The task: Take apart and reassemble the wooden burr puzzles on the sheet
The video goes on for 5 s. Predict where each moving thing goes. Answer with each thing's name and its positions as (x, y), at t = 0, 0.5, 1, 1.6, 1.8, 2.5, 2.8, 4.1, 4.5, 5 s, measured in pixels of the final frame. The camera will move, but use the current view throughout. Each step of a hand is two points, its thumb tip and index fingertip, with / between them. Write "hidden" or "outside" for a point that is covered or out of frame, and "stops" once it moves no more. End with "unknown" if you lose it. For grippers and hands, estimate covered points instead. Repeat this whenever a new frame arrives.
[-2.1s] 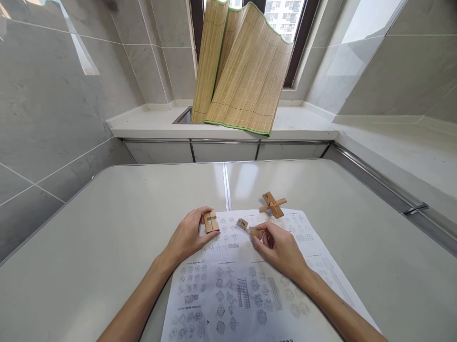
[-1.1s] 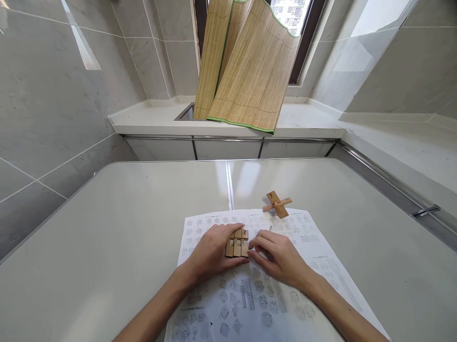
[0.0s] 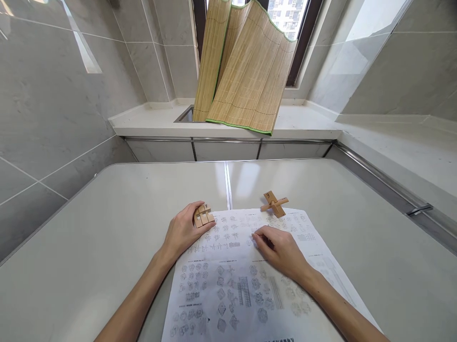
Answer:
brown slat with cross notch: (274, 204) (274, 204) (274, 204) (268, 202) (266, 204) (244, 237) (238, 246) (248, 239) (254, 214) (247, 227)
brown slat with oval slot: (274, 204) (274, 204) (274, 204) (269, 200) (267, 202) (246, 233) (242, 243) (243, 251) (240, 234) (238, 231)
brown C-shaped slat: (274, 204) (274, 204) (274, 204) (269, 202) (267, 204) (246, 240) (242, 250) (247, 261) (241, 248) (240, 244)
left hand: (213, 222)/(204, 205) (215, 219)/(211, 212) (228, 238)/(229, 243) (228, 238)/(229, 244) (228, 239)/(229, 244) (245, 270)/(233, 216) (249, 278)/(245, 230) (253, 280)/(245, 233) (250, 269)/(241, 226) (249, 262)/(240, 224)
right hand: (256, 234)/(259, 247) (262, 223)/(264, 234) (271, 216)/(275, 201) (269, 219)/(267, 216) (268, 219)/(268, 220) (262, 232)/(267, 251) (254, 244)/(256, 248) (265, 235)/(261, 235) (267, 220)/(266, 220) (258, 227)/(262, 235)

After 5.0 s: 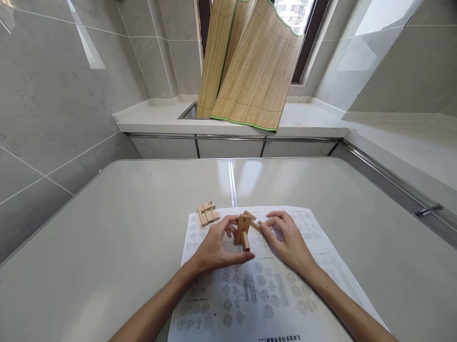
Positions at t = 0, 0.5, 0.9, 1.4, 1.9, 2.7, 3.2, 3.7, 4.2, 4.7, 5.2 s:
brown slat with oval slot: (243, 227) (247, 231) (252, 237) (255, 241) (254, 234) (252, 229) (254, 223) (259, 222) (266, 211) (262, 216) (259, 221)
brown C-shaped slat: (245, 240) (247, 245) (254, 251) (257, 259) (254, 251) (254, 252) (250, 243) (248, 235) (246, 233) (236, 229) (240, 235)
left hand: (255, 258)/(245, 220) (256, 266)/(251, 226) (265, 276)/(261, 237) (268, 287)/(262, 234) (265, 277)/(255, 229) (265, 284)/(260, 236) (261, 263)/(262, 228) (253, 237)/(263, 248) (246, 235)/(244, 252) (235, 231)/(233, 241) (240, 233)/(233, 245)
right hand: (263, 224)/(266, 232) (264, 225)/(266, 224) (258, 252)/(253, 223) (257, 250)/(251, 225) (259, 244)/(263, 251) (260, 241)/(264, 250) (262, 235)/(267, 245) (266, 233)/(276, 246) (271, 222)/(277, 234) (269, 224)/(278, 237) (265, 228)/(277, 243)

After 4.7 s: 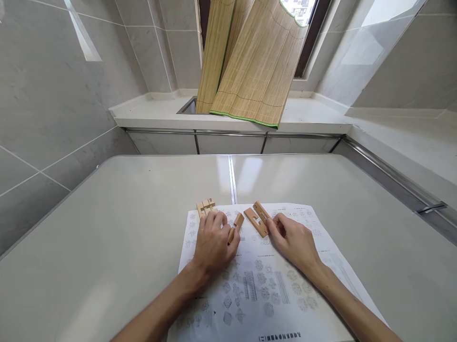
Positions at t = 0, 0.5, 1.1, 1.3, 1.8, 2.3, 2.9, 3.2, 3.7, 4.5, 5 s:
brown slat with cross notch: (256, 222) (256, 222) (247, 230) (245, 227) (235, 219) (234, 218) (228, 228) (226, 226) (222, 219) stops
brown slat with oval slot: (262, 213) (259, 218) (255, 224) (254, 224) (247, 225) (245, 223) (238, 225) (234, 220) stops
brown C-shaped slat: (236, 226) (240, 233) (239, 235) (235, 229) (226, 223) (224, 221) (219, 221) (217, 221) (212, 221) stops
left hand: (235, 228)/(233, 238) (240, 231)/(233, 243) (253, 248)/(255, 226) (250, 244)/(253, 226) (239, 233)/(231, 207) (238, 234)/(228, 208) (242, 240)/(241, 215) (239, 235)/(237, 212) (212, 206)/(212, 201) (189, 196)/(189, 205) (190, 199)/(190, 207)
right hand: (270, 221)/(278, 234) (265, 225)/(277, 240) (260, 231)/(267, 239) (257, 235)/(257, 227) (255, 244)/(246, 224) (260, 236)/(245, 225) (258, 242)/(240, 228) (259, 242)/(242, 228) (259, 240)/(245, 229) (263, 235)/(251, 233) (263, 234)/(251, 234)

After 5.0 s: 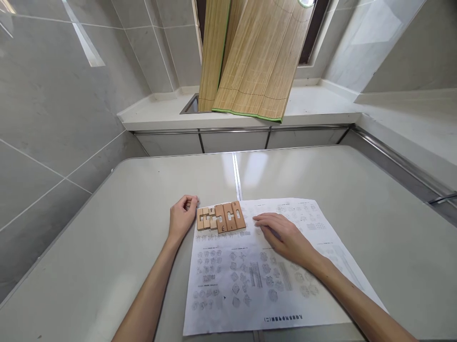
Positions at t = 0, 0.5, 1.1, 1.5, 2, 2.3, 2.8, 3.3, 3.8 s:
left hand: (197, 198)/(197, 205) (198, 198)/(198, 206) (196, 199)/(196, 208) (194, 198)/(194, 206) (196, 199)/(196, 207) (197, 200)/(197, 207) (197, 200)/(198, 207) (213, 229)/(206, 207) (211, 227)/(204, 209)

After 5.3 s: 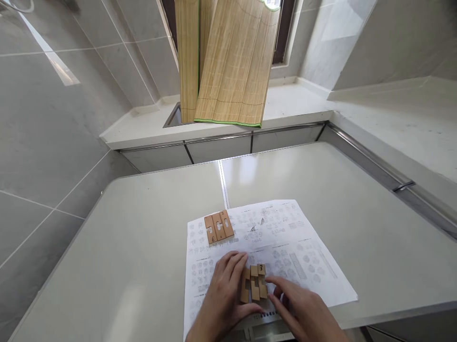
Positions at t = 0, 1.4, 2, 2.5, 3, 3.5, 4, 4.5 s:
pale wooden burr puzzle: (252, 284) (250, 288) (250, 295) (250, 296) (251, 292) (250, 291) (235, 280) (240, 282)
pale notched wooden piece: (263, 282) (256, 275) (258, 281) (257, 280) (256, 275) (256, 275) (255, 285) (260, 291)
left hand: (265, 315)/(253, 259) (264, 319)/(249, 269) (266, 325)/(252, 275) (268, 333)/(252, 279) (265, 329)/(252, 279) (263, 327)/(250, 277) (251, 305)/(237, 265) (253, 305)/(239, 266)
right hand: (273, 297)/(263, 285) (265, 298)/(258, 287) (264, 301)/(257, 288) (265, 297)/(258, 285) (264, 293)/(257, 283) (263, 292)/(257, 284) (264, 296)/(263, 286) (261, 299)/(256, 288)

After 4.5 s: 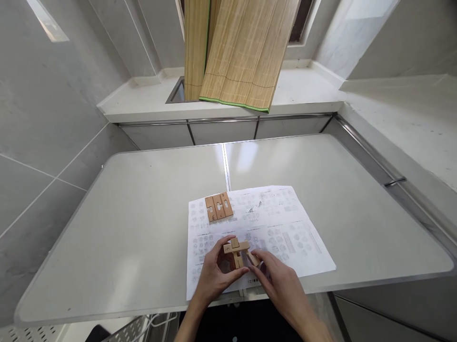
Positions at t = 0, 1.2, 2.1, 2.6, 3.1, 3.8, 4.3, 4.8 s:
pale wooden burr puzzle: (236, 251) (242, 262) (241, 264) (244, 262) (288, 203) (289, 199) stops
pale notched wooden piece: (253, 258) (250, 262) (247, 264) (244, 262) (288, 203) (289, 199) stops
left hand: (248, 269)/(236, 239) (255, 284)/(245, 249) (255, 292)/(244, 251) (252, 288)/(242, 244) (250, 279)/(246, 256) (246, 272)/(247, 260) (246, 269)/(248, 262) (225, 218)/(215, 200)
right hand: (255, 264)/(250, 256) (258, 269)/(249, 258) (255, 265)/(250, 262) (257, 258)/(261, 274) (297, 207)/(301, 220) (297, 202)/(301, 214) (275, 253)/(278, 266) (271, 256)/(275, 270)

